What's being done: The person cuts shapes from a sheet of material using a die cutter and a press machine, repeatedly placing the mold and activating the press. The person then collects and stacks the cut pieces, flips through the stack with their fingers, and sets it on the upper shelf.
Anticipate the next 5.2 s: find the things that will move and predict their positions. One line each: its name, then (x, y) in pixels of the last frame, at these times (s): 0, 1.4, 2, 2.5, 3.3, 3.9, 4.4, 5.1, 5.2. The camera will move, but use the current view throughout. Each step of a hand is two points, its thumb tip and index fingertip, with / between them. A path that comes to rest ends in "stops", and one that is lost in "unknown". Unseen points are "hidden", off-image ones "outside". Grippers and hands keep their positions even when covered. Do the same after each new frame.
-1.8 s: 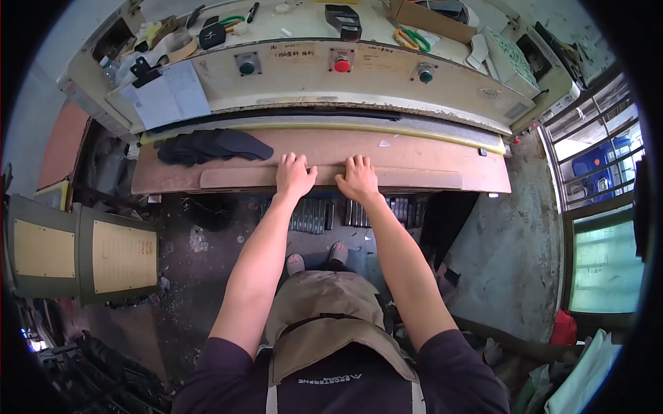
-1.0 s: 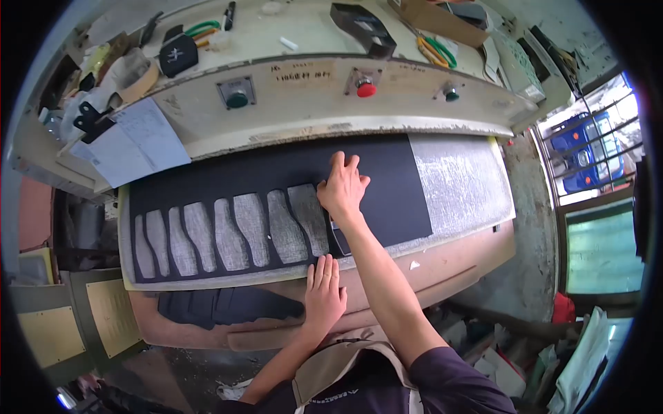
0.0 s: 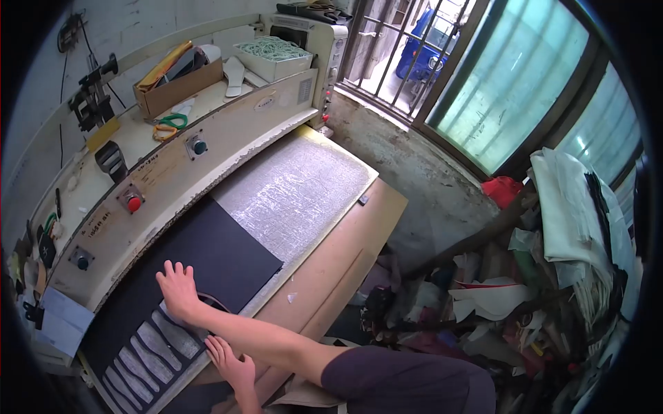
metal cutting die: (199, 314) (297, 337) (211, 275) (212, 281) (194, 269) (194, 269) (194, 269) (231, 315) (228, 315)
brown sliding press table: (285, 316) (285, 316) (285, 316) (285, 316) (243, 307) (221, 294) (231, 309) (301, 355) (301, 355)
left hand: (240, 356)/(217, 336) (306, 339)/(268, 322) (224, 334)/(198, 328) (237, 306)/(215, 297) (237, 324)/(231, 328) (221, 318)/(222, 324) (238, 331)/(237, 337) (289, 352)/(259, 341) (291, 355)/(261, 343)
right hand: (168, 286)/(166, 277) (318, 350)/(299, 344) (222, 270)/(215, 259) (225, 278)/(213, 262) (232, 231)/(221, 208) (247, 304)/(241, 291) (261, 314)/(259, 302) (212, 308)/(204, 279) (220, 316)/(210, 286)

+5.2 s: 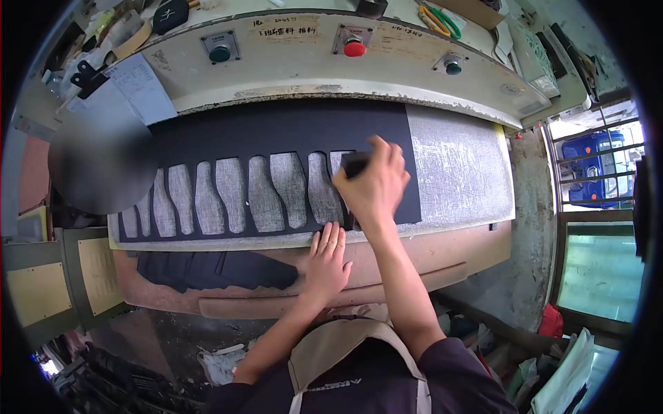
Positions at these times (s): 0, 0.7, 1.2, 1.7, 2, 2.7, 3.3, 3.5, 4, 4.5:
metal cutting die: (355, 181) (431, 297) (421, 297) (399, 177) (381, 179) (374, 185) (356, 136) stops
brown sliding press table: (321, 271) (321, 271) (321, 271) (321, 271) (321, 271) (321, 271) (349, 206) (351, 190) (358, 190) (357, 237)
black cut insole piece: hidden (455, 300) (441, 310) (298, 277) (295, 215) stops
left hand: (348, 264)/(339, 230) (450, 314)/(455, 271) (442, 312)/(436, 284) (287, 255)/(255, 241) (381, 219)/(366, 192) (383, 217)/(370, 188) (365, 226)/(361, 229) (365, 205)/(363, 211) (363, 209)/(356, 218) (374, 241)/(367, 231)
right hand: (347, 175)/(371, 145) (428, 304)/(430, 272) (412, 317)/(405, 307) (408, 178)/(399, 170) (393, 178)/(391, 161) (397, 184)/(392, 172) (418, 205)/(420, 188) (395, 218)/(395, 203) (386, 212)/(390, 201) (398, 230)/(409, 219)

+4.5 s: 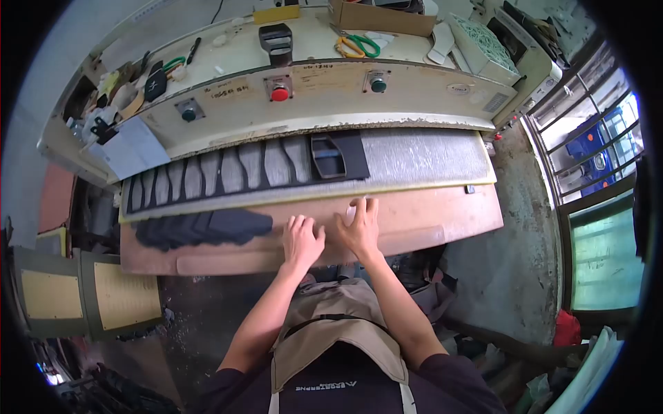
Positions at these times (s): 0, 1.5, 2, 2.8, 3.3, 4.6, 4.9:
metal cutting die: (327, 157) (379, 303) (381, 293) (355, 199) (350, 196) hidden hidden
brown sliding press table: (313, 230) (317, 276) (317, 276) (317, 276) (317, 276) (313, 208) (309, 211)
black cut insole piece: hidden (360, 296) (342, 305) (270, 296) stops
left hand: (319, 226)/(312, 217) (384, 302)/(375, 264) (340, 279)/(332, 258) (354, 224)/(341, 202) (353, 223)/(341, 198) (321, 224)/(317, 231) (322, 230)/(316, 237)
right hand: (338, 213)/(348, 203) (382, 308)/(371, 286) (376, 303)/(365, 298) (366, 201)/(366, 187) (362, 201)/(362, 186) (351, 226)/(355, 218) (353, 232)/(358, 224)

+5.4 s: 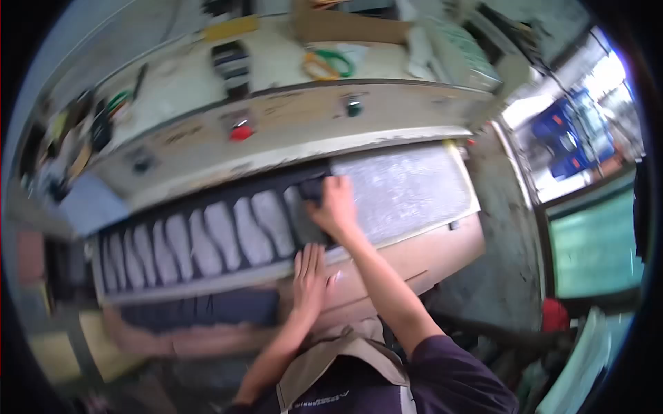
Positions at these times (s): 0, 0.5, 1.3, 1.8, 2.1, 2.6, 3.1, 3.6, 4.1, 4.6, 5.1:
metal cutting die: (316, 202) (360, 261) (380, 331) (363, 330) (365, 322) (349, 302) (356, 305) stops
stack of black cut pieces: (199, 310) (199, 310) (199, 310) (199, 310) (199, 310) (199, 310) (179, 331) (191, 327) (196, 306) (177, 337) (171, 338)
black cut insole piece: hidden hidden (368, 344) (349, 345) (320, 361) (244, 332) hidden hidden hidden hidden hidden
left hand: (333, 277)/(322, 249) (334, 293)/(323, 258) (394, 359)/(376, 326) (366, 359)/(347, 328) (322, 353)/(307, 329) (239, 320)/(197, 308) (125, 326)/(132, 327) (156, 322)/(160, 317) (218, 309)/(171, 303) (176, 351)/(149, 316) (166, 348)/(146, 315)
right hand: (315, 202)/(325, 190) (355, 277)/(374, 278) (381, 345)/(366, 321) (381, 353)/(365, 337) (345, 358)/(338, 343) (336, 303)/(334, 290) (270, 338)/(257, 314) (234, 346)/(225, 318) (226, 339)/(221, 308) (193, 354)/(188, 311) (196, 353)/(170, 315)

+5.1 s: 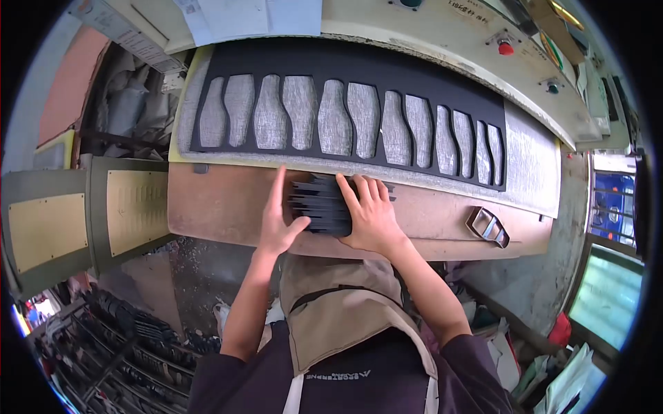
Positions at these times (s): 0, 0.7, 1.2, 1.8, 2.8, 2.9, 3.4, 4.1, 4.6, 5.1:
stack of black cut pieces: (331, 205) (348, 207) (348, 205) (358, 204) (371, 193) (360, 187) (344, 230) (359, 250) (356, 251) (364, 256)
left hand: (314, 218)/(284, 167) (352, 226)/(336, 177) (340, 230)/(334, 171) (336, 230)/(328, 169) (406, 251)/(386, 131) (397, 255)/(342, 131) (320, 229)/(346, 201) (327, 233)/(357, 218) (332, 234)/(356, 217) (334, 237)/(360, 220)
right hand: (342, 231)/(345, 173) (352, 233)/(388, 182) (352, 231)/(388, 184) (359, 233)/(394, 185) (393, 264)/(404, 194) (391, 264)/(406, 187) (426, 239)/(423, 202) (456, 252)/(454, 213) (453, 254)/(453, 213) (464, 258)/(462, 216)

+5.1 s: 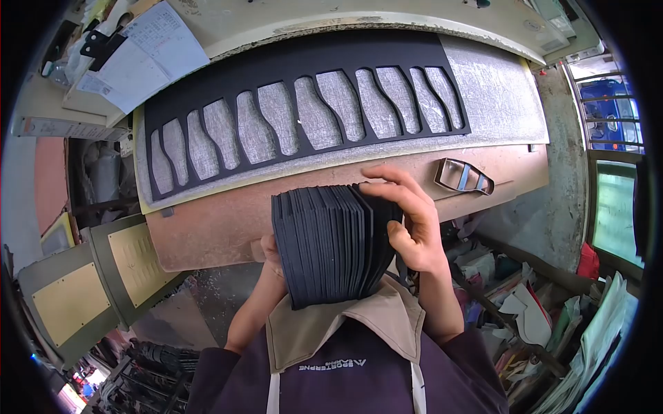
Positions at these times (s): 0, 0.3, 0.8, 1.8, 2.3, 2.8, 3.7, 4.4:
left hand: (278, 239)/(302, 215) (278, 242)/(307, 218) (279, 241)/(311, 218) (283, 243)/(316, 222) (284, 243)/(317, 223) (285, 242)/(318, 224) (287, 242)/(319, 223) (285, 242)/(318, 218)
right hand: (393, 233)/(366, 188) (385, 243)/(353, 207) (378, 232)/(373, 217) (378, 234)/(351, 204) (382, 241)/(348, 211) (386, 244)/(352, 219) (371, 245)/(322, 211) (367, 243)/(330, 220)

